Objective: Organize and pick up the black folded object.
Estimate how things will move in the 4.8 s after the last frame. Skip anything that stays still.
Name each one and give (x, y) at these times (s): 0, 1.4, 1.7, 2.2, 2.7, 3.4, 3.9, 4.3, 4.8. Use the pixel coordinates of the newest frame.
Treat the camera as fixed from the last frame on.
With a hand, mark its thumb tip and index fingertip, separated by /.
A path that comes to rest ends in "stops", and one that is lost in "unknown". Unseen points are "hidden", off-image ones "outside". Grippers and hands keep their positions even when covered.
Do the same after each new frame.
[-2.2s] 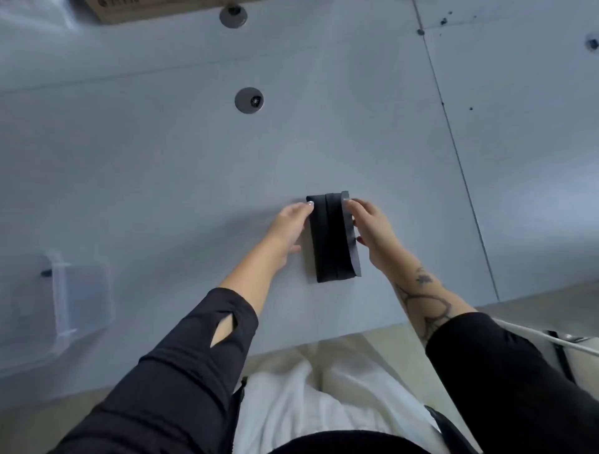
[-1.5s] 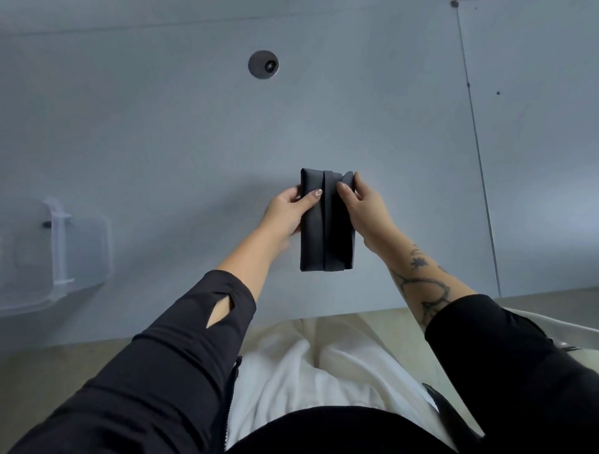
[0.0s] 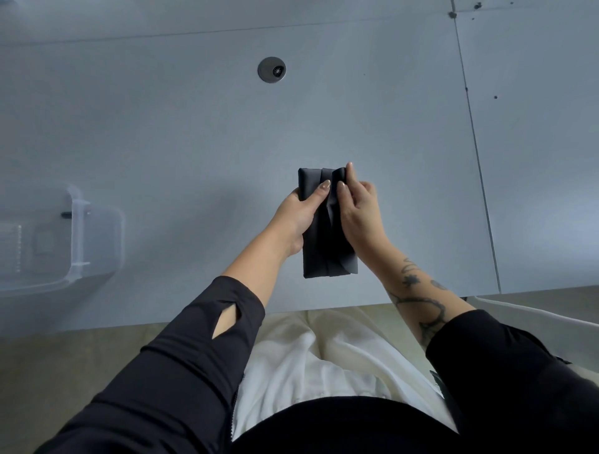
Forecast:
black folded case: (328, 223) (324, 205) (326, 213) (319, 221) (327, 227) (323, 200) (330, 227) (323, 226) (323, 226)
left hand: (330, 182)/(330, 188) (327, 165)/(323, 180) (330, 170)/(324, 187) (332, 180)/(329, 190) (341, 173)/(341, 195) (295, 166)/(296, 175) (306, 193)/(301, 199) (292, 189)/(297, 205) (297, 201)/(295, 208)
right hand: (339, 184)/(345, 162) (331, 223)/(323, 198) (348, 184)/(334, 184) (317, 194)/(322, 180) (315, 199)/(341, 174) (358, 187)/(351, 191) (361, 181)/(358, 197) (357, 194)/(353, 205) (353, 197)/(348, 203)

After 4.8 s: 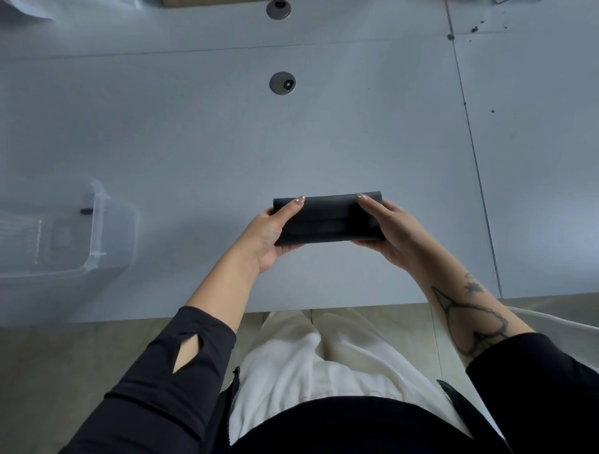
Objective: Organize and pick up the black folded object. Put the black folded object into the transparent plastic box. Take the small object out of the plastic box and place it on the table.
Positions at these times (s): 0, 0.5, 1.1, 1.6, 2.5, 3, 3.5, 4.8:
black folded case: (328, 218) (281, 220) (73, 250) outside outside outside outside (80, 233)
left hand: (304, 198)/(302, 206) (256, 195)/(253, 197) (93, 208)/(100, 209) outside outside/(36, 213) outside outside (46, 225)/(62, 225)
right hand: (356, 196)/(352, 201) (313, 189)/(311, 186) (160, 204)/(177, 189) (47, 186)/(47, 190) (43, 198)/(100, 204) (95, 204)/(104, 207) (98, 211)/(104, 221) (93, 187)/(139, 205)

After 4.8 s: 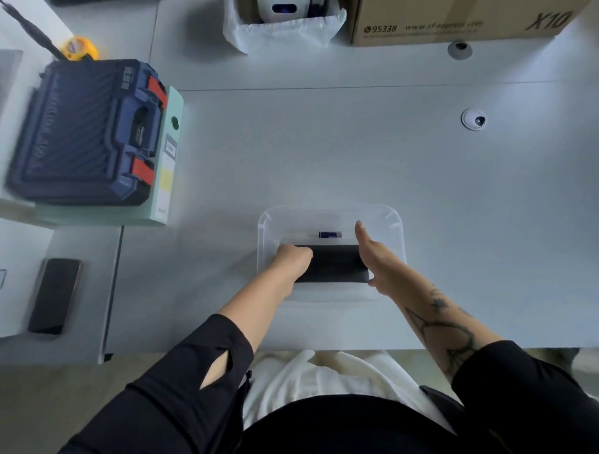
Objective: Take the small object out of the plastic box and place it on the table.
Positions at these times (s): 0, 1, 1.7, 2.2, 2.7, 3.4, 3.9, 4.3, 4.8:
small purple battery-like object: (329, 235) (329, 235) (329, 233) (321, 226) (326, 226) (468, 259) (428, 254) (422, 252) (416, 250)
left hand: (307, 255)/(299, 253) (311, 231)/(307, 224) (315, 242)/(321, 231) (317, 227)/(310, 221) (324, 215)/(322, 210) (470, 254)/(469, 249) (430, 258)/(429, 247) (422, 255)/(439, 255) (418, 263)/(433, 256)
right hand: (359, 220)/(366, 235) (355, 234)/(350, 244) (345, 241)/(333, 243) (340, 225)/(320, 232) (344, 237)/(334, 233) (480, 246)/(455, 251) (453, 232)/(423, 249) (433, 226)/(408, 249) (429, 226)/(405, 248)

